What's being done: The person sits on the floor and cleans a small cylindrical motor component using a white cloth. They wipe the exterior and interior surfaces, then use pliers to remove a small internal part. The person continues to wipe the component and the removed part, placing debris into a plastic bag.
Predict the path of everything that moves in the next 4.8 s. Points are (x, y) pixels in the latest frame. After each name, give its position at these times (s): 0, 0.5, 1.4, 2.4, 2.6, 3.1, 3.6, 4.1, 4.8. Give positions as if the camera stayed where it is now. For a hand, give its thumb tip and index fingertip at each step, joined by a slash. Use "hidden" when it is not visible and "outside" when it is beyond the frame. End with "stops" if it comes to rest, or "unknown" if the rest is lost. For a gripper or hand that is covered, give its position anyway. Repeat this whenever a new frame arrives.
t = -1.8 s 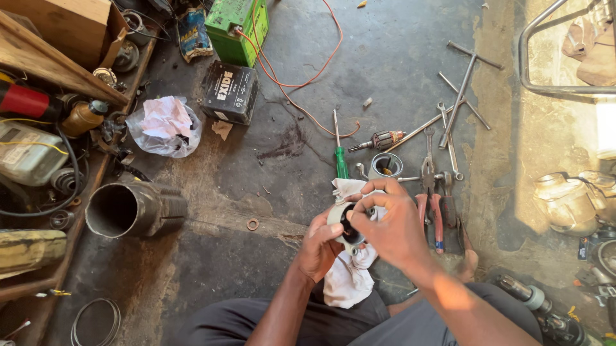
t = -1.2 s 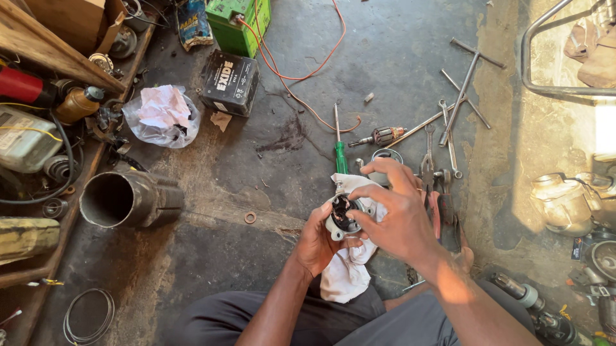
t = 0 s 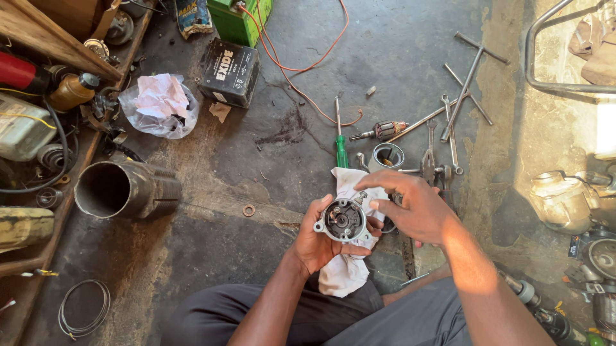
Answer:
round silver motor end housing: (344, 220) (352, 212) (341, 203) (344, 206) (345, 206) (345, 206) (345, 206) (345, 206) (343, 200)
white cloth: (346, 259) (346, 259) (346, 259) (346, 259) (346, 259) (346, 256) (346, 252) (346, 241) (349, 245)
left hand: (326, 193)/(372, 210) (304, 185)/(366, 195) (375, 238)/(335, 176) (352, 228)/(322, 195) (346, 230)/(314, 194) (317, 219)/(313, 217) (310, 245)/(309, 237) (312, 241)/(313, 232) (354, 210)/(331, 174)
right hand: (368, 204)/(357, 188) (382, 194)/(376, 193) (373, 187)/(365, 178) (365, 197)/(369, 183) (364, 236)/(369, 216) (354, 234)/(365, 226) (367, 231)/(363, 226) (370, 242)/(365, 235) (367, 204)/(372, 188)

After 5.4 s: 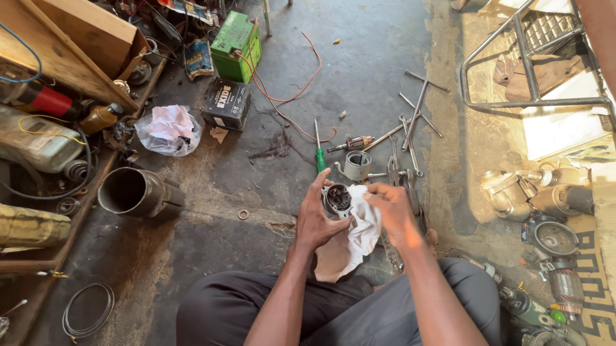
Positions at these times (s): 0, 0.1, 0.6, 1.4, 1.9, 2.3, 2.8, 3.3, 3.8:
round silver motor end housing: (338, 199) (335, 199) (337, 199) (340, 199) (347, 195) (345, 194) (347, 195) (355, 200) (358, 206)
white cloth: (356, 234) (353, 238) (355, 236) (374, 226) (361, 222) (360, 223) (361, 226) (349, 247) (352, 244)
left hand: (351, 220)/(326, 168) (350, 221)/(330, 168) (353, 237)/(350, 180) (355, 220)/(323, 166) (361, 219)/(314, 162) (356, 218)/(322, 163) (365, 220)/(310, 160) (369, 227)/(333, 168) (362, 233)/(330, 166)
right hand: (367, 198)/(361, 196) (350, 203)/(349, 192) (362, 195)/(354, 189) (419, 180)/(420, 171) (379, 202)/(370, 180) (374, 197)/(371, 183) (377, 196)/(373, 184) (352, 203)/(361, 193) (370, 193)/(371, 191)

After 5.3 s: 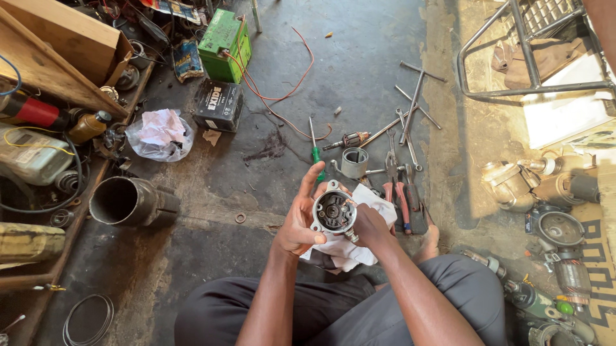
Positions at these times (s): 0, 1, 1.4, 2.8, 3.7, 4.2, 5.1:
white cloth: (346, 245) (346, 245) (346, 245) (352, 236) (351, 247) (364, 244) (364, 244)
green-handled screwdriver: (314, 148) (314, 148) (314, 148) (314, 148) (314, 148) (314, 148) (390, 215)
left hand: (325, 242)/(322, 162) (343, 228)/(322, 188) (342, 240)/(319, 194) (318, 227)/(321, 228) (315, 233)/(310, 221) (333, 231)/(317, 193) (346, 243)/(337, 198)
right hand: (347, 233)/(347, 223) (342, 226)/(345, 204) (348, 228)/(350, 206) (357, 236)/(362, 217) (361, 243)/(363, 246) (335, 180)/(343, 172) (399, 223)/(403, 215)

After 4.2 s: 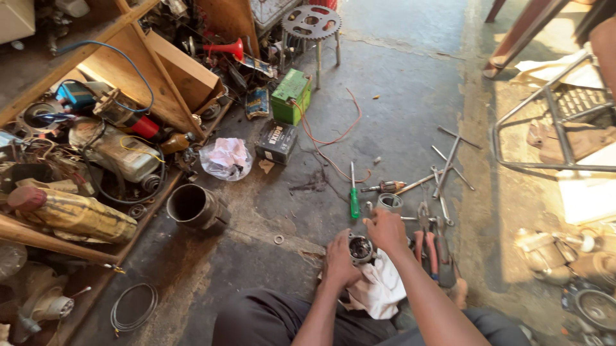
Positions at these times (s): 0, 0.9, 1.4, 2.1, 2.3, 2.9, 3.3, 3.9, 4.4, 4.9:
round silver motor end housing: (360, 249) (369, 257) (362, 274) stops
green-handled screwdriver: (353, 190) (414, 257) (413, 259) (403, 277) (402, 277) (401, 277) (400, 283) (392, 270) (397, 264) (396, 258)
left hand: (357, 268)/(346, 229) (368, 280)/(365, 236) (359, 292)/(367, 253) (361, 293)/(371, 257) (357, 295)/(370, 258) (359, 296)/(371, 258) (362, 293)/(369, 259) (362, 290)/(371, 253) stops
right hand: (365, 220)/(372, 214) (422, 267)/(426, 261) (421, 272)/(424, 267) (410, 287)/(414, 280) (408, 286)/(412, 280) (407, 284)/(411, 281) (405, 289)/(406, 291) (403, 283)/(399, 290) (402, 280)/(399, 280) (404, 277)/(400, 277)

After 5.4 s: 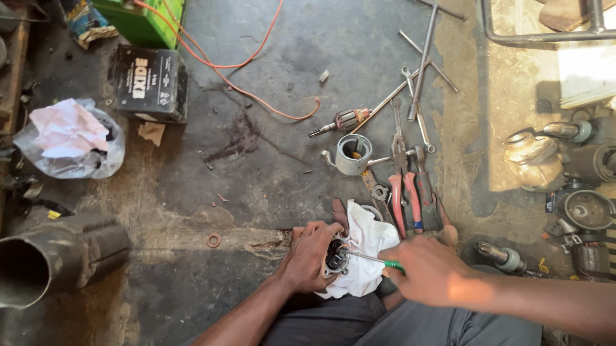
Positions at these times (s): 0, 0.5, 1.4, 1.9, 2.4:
green-handled screwdriver: (381, 261) (420, 259) (382, 278) (380, 280) (376, 281)
left hand: (336, 276)/(342, 230) (340, 290)/(340, 222) (335, 308)/(342, 294) (321, 298)/(332, 284) (311, 272)/(316, 264)
right hand: (394, 273)/(382, 257) (431, 276)/(415, 248) (400, 287)/(382, 271) (395, 294)/(385, 271) (388, 299)/(378, 269)

